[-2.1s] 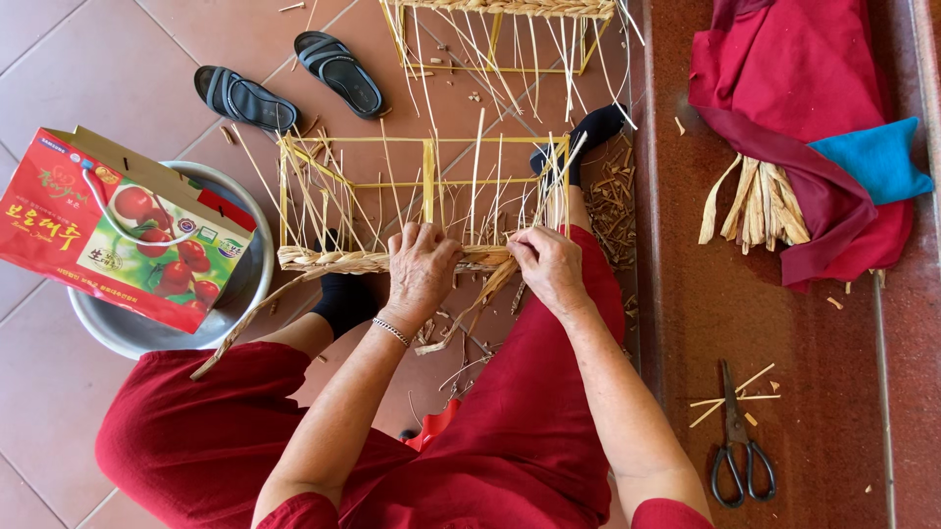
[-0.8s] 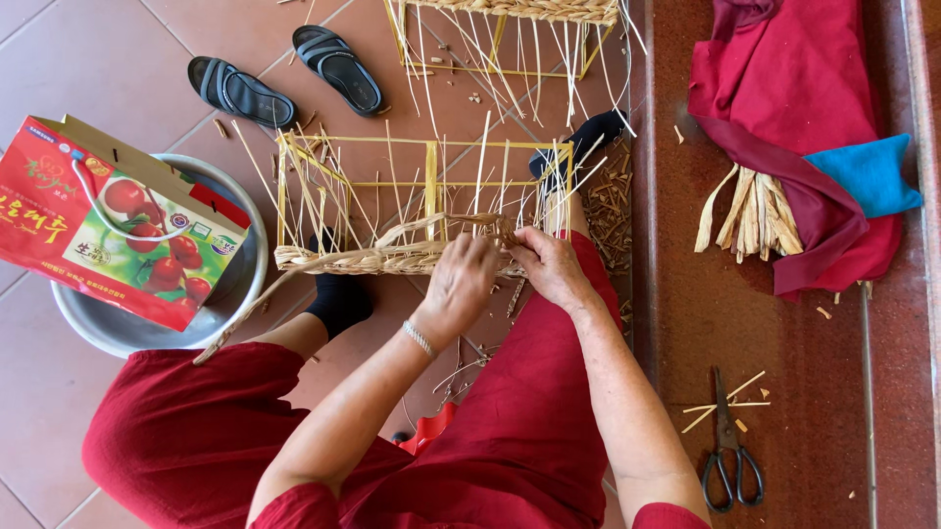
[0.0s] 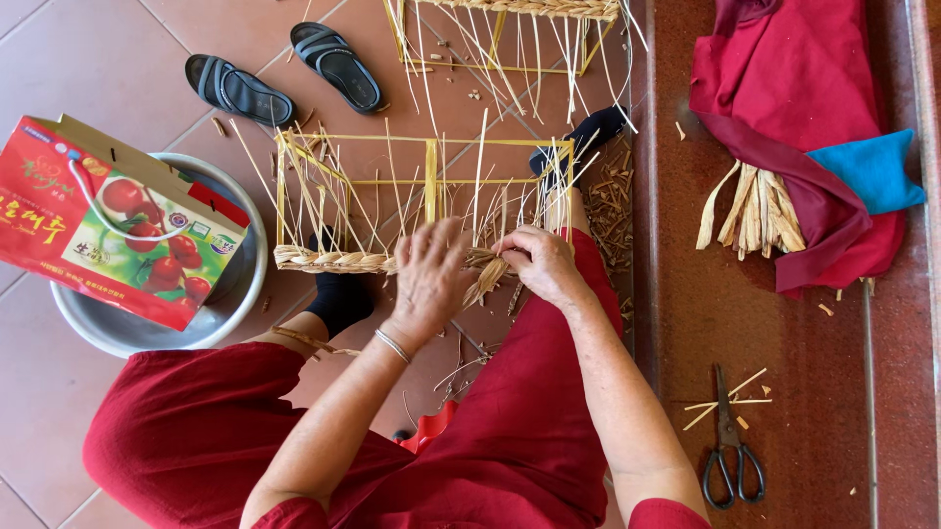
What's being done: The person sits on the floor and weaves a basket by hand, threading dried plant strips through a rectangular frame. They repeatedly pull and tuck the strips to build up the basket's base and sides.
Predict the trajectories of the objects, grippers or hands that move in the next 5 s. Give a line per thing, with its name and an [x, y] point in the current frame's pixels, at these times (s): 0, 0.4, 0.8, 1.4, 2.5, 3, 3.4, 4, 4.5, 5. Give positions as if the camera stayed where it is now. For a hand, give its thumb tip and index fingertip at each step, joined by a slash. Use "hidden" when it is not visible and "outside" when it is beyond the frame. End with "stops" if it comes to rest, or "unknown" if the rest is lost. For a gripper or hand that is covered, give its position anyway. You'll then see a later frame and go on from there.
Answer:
partly woven rectangular basket frame: [425, 206] [417, 209] [387, 210] [382, 211] [427, 203] [433, 204] stops
pale dried plant strip: [710, 203] [710, 203] [710, 203] [684, 211] [385, 262] [388, 279] [395, 279] [403, 279] [381, 284] [390, 307]
long tan dried plant strip: [353, 353] [425, 309] [397, 324] [397, 316] [395, 336] [349, 347] [355, 347] [362, 346] [354, 219] [346, 185]
left hand: [470, 277]/[472, 248] [448, 256]/[440, 252] [427, 255]/[416, 251] [416, 261]/[405, 254] [250, 303]/[250, 303] [484, 260]/[480, 251] [503, 263]/[495, 254] [466, 305]/[454, 295] [460, 266]/[468, 248] [462, 230]/[471, 236]
right hand: [497, 256]/[498, 252] [482, 233]/[490, 235] [584, 228]/[584, 222] [656, 236]/[659, 244] [522, 268]/[519, 255] [516, 260]/[519, 256] [516, 273]/[520, 267] [501, 244]/[496, 239] [500, 256]/[502, 248] [499, 251]/[500, 247]

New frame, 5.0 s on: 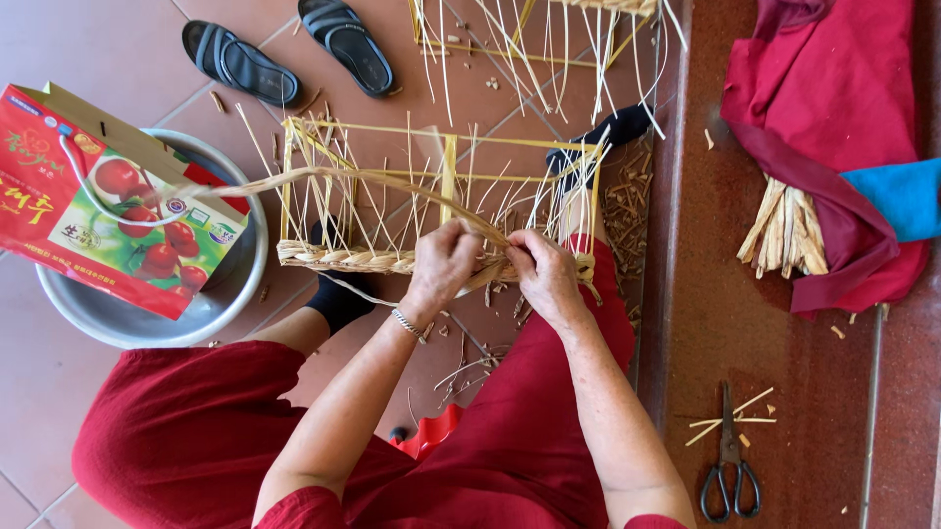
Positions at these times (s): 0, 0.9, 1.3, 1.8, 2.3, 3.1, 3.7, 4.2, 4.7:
pale dried plant strip: [394, 304] [440, 307] [373, 308] [351, 314] [398, 203] [335, 344] [327, 338] [383, 326] [383, 326]
long tan dried plant strip: [353, 175] [346, 260] [363, 257] [345, 261] [379, 252] [347, 279] [359, 292] hidden hidden
left hand: [472, 228]/[480, 234] [456, 265]/[446, 244] [467, 280]/[460, 270] [449, 258]/[446, 249] [462, 265]/[469, 241] [464, 285]/[468, 255] [441, 270]/[444, 258] [405, 262]/[398, 257] [367, 255]/[339, 252]
right hand: [508, 249]/[508, 246] [494, 238]/[506, 225] [491, 233]/[480, 227] [480, 263]/[477, 249] [490, 245]/[495, 235] [476, 249]/[477, 244] [473, 247]/[478, 246] [476, 237]/[482, 239] [573, 250]/[581, 242]

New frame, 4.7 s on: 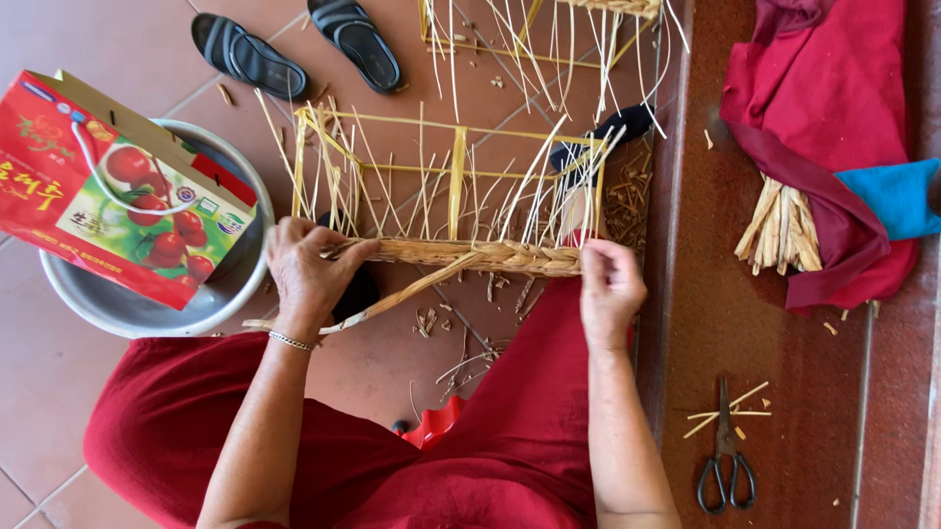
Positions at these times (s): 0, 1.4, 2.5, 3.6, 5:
partly woven rectangular basket frame: [448, 194] [480, 202] [477, 192] [470, 188] [469, 188]
pale dried plant strip: [390, 303] [390, 303] [390, 303] [390, 303] [485, 108]
left hand: [371, 249]/[344, 247] [411, 267]/[385, 272] [408, 249]/[383, 256] [385, 240]/[370, 242] [471, 191]/[455, 164]
right hand: [575, 247]/[583, 239] [482, 182]/[485, 181] [471, 211]/[481, 199] [490, 200]/[501, 191] [464, 211]/[480, 224]

